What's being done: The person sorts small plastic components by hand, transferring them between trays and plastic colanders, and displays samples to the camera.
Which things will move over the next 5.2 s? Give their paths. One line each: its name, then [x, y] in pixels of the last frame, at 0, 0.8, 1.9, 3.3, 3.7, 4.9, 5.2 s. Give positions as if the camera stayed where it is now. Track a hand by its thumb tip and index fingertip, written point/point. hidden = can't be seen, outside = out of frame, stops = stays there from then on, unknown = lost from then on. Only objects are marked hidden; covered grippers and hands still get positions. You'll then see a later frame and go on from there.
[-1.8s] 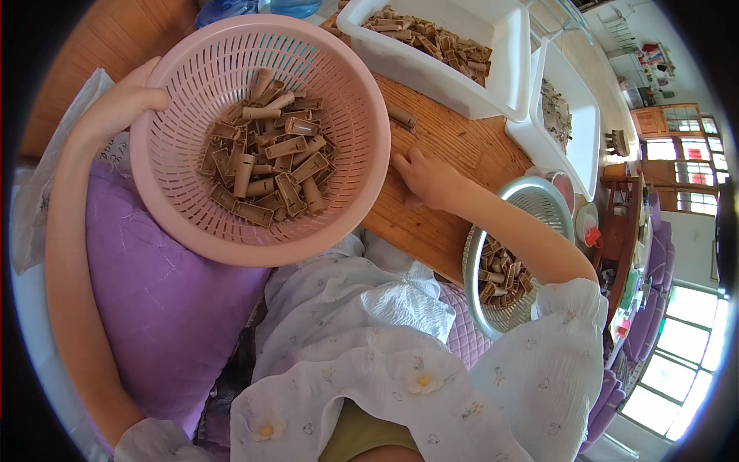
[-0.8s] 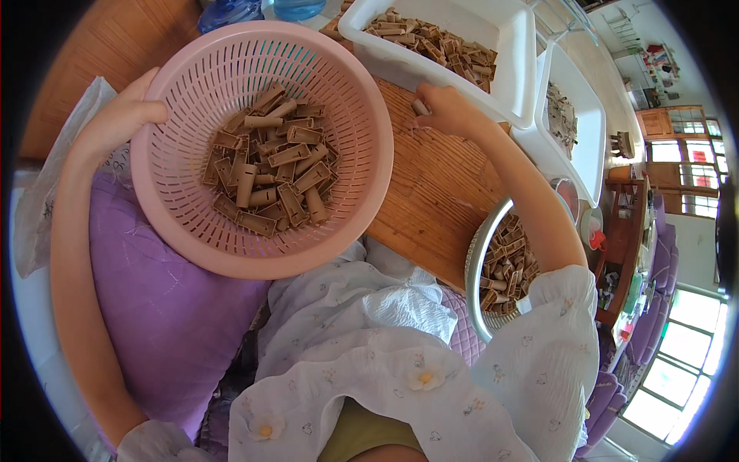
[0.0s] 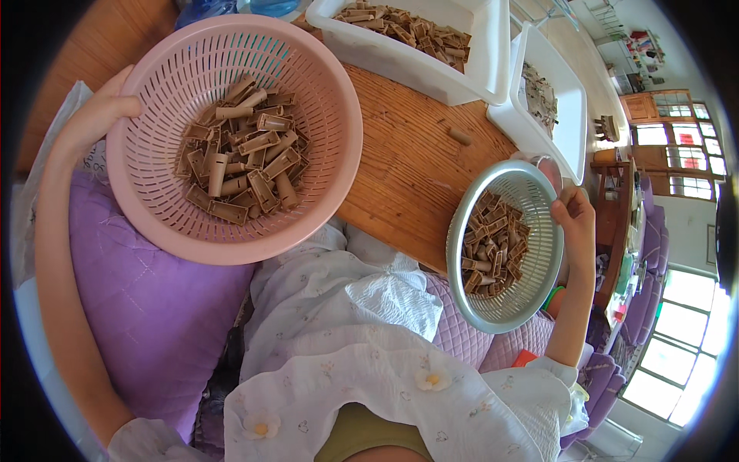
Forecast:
handful of brown plastic pieces: hidden hidden hidden outside [387, 139] stops
left hand: [135, 108]/[157, 77] [136, 122]/[155, 88] [141, 120]/[152, 94] [142, 127]/[150, 102] [137, 121]/[157, 89] [134, 122]/[152, 91] [134, 123]/[152, 92]
right hand: [554, 201]/[558, 205] [438, 139]/[436, 125] [547, 199]/[536, 179] [470, 78]/[441, 36] [395, 169]/[379, 118] [432, 135]/[435, 120] [425, 113]/[422, 109]

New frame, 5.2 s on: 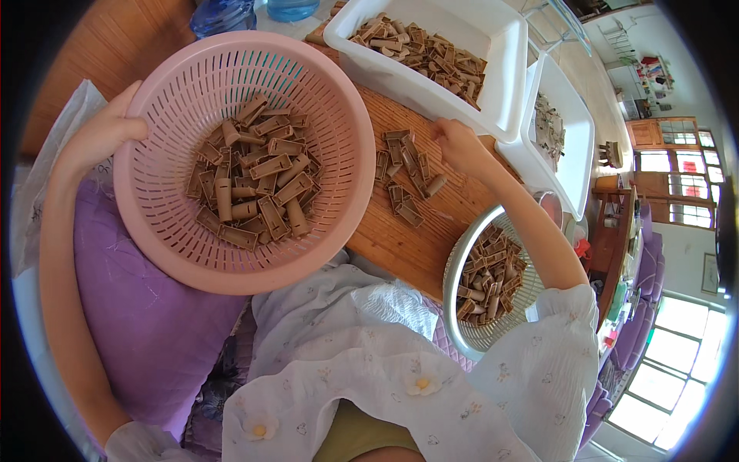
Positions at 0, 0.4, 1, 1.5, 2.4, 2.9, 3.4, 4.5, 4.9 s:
small brown plastic piece: hidden hidden hidden hidden hidden hidden [445, 151] [416, 158] [416, 158]
right hand: [438, 141]/[436, 136] [417, 162]/[423, 153] [416, 136]/[423, 118] [412, 136]/[405, 122] [402, 148]/[418, 139] [444, 194]/[436, 176] [444, 179]/[441, 175] [430, 203]/[421, 193] [421, 208]/[427, 185]

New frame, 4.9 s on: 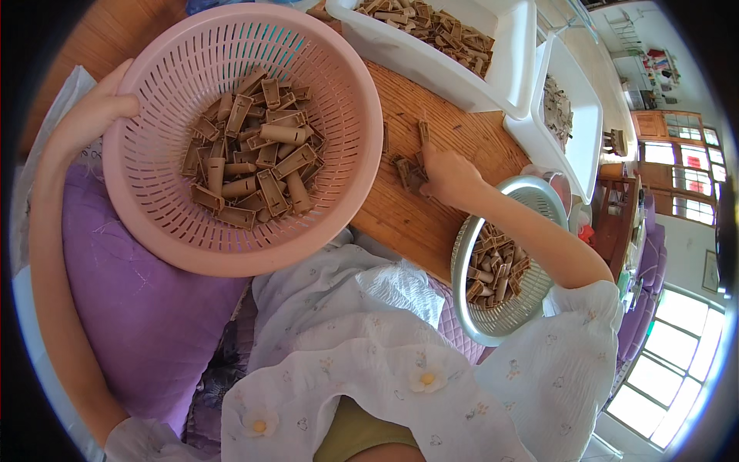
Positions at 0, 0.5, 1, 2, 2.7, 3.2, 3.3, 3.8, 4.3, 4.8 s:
right hand: [427, 184]/[433, 162] [431, 137]/[427, 133] [270, 106]/[276, 28] [379, 148]/[380, 139] [388, 105]/[390, 95] [370, 73]/[370, 61] [419, 117]/[426, 106] [451, 173]/[458, 163] [401, 144]/[419, 93] [380, 117]/[384, 92]

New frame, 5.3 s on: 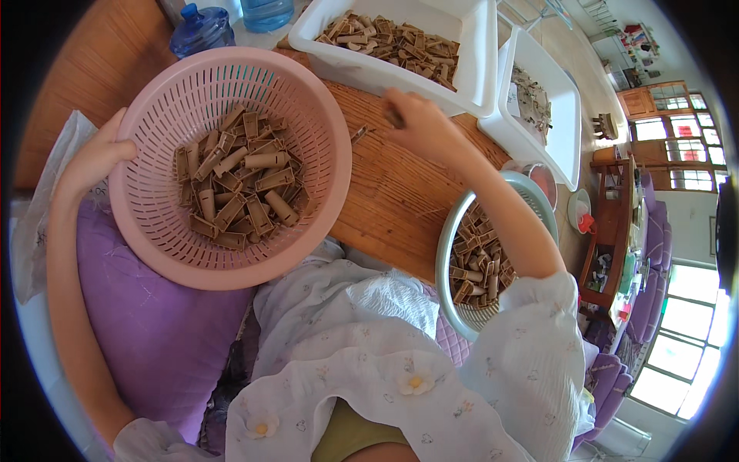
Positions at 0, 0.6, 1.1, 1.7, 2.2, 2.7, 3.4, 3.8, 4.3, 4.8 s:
pink plastic colander: [230, 169] [229, 166] [230, 168] [225, 164] [200, 151] [181, 128] [172, 136] [173, 142] [179, 146] [202, 170]
few brown plastic pieces: hidden hidden [295, 25] [295, 25] [295, 25] [295, 25] [297, 43] [289, 45] [292, 41] [163, 72]
left hand: [128, 152]/[147, 118] [132, 153]/[147, 120] [133, 159]/[137, 129] [135, 160]/[135, 140] [153, 162]/[148, 143] [153, 173]/[148, 154] [156, 166]/[154, 149] [156, 168]/[155, 150] [161, 170]/[161, 145] [156, 164]/[152, 143]
right hand: [393, 130]/[393, 110] [379, 151]/[370, 118] [502, 212]/[500, 191] [341, 70]/[342, 28] [329, 4]/outside [327, 29]/[319, 23] [309, 56]/[307, 30] [311, 48]/[310, 29] [313, 45]/[317, 32] [219, 113]/[217, 76]

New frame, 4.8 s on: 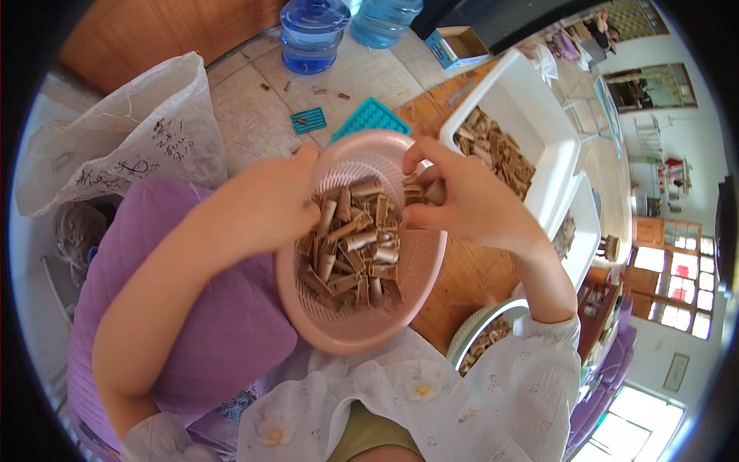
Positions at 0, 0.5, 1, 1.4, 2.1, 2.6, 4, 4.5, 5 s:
pink plastic colander: [359, 243] [355, 241] [342, 226] [344, 226] [348, 227] [341, 219] [365, 245] [372, 241] [364, 244]
few brown plastic pieces: [423, 188] [507, 363] [479, 388] [484, 387] [495, 371] [511, 361] hidden hidden hidden
left hand: [305, 204]/[301, 172] [291, 187]/[302, 145] [272, 170]/[302, 139] unknown
right hand: [409, 216]/[411, 168] [547, 314]/[505, 299] [508, 368]/[492, 333] [502, 364]/[494, 329] [507, 356]/[509, 339] [510, 363]/[518, 346] [516, 177]/[521, 160] [458, 157]/[478, 122] [468, 148]/[484, 123]

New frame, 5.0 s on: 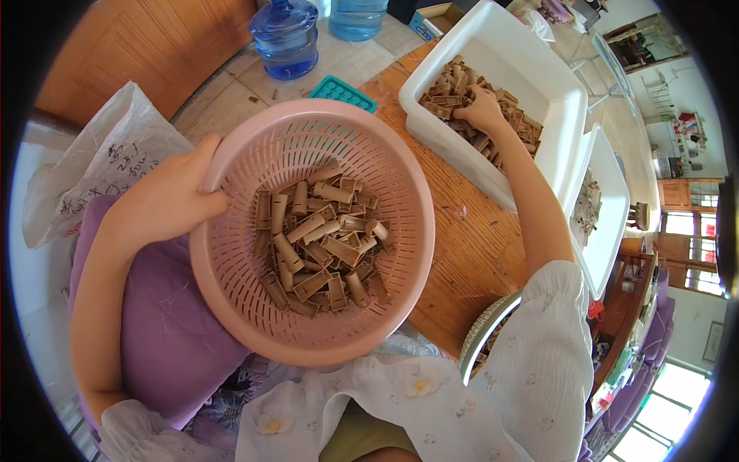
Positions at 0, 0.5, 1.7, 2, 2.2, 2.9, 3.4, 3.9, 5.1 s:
pink plastic colander: [312, 232] [313, 236] [339, 219] [234, 162] [188, 114] [212, 130] [211, 123] [207, 123] [209, 115]
handful of brown plastic pieces: [466, 104] [523, 94] [468, 254] stops
left hand: [214, 199]/[219, 162] [216, 195]/[219, 160] [164, 148]/[206, 104] [71, 137]/[102, 96] [78, 164]/[107, 131] [89, 161]/[120, 138] [91, 159]/[112, 141] [91, 161]/[113, 138] [93, 147]/[114, 132]
right hand: [455, 114]/[469, 85] [515, 99]/[517, 83] [409, 358]/[414, 348] [425, 301]/[432, 294] [458, 276]/[476, 267] [369, 204]/[386, 193] [427, 236]/[438, 230] [454, 260]/[476, 259] [450, 310]/[458, 293]

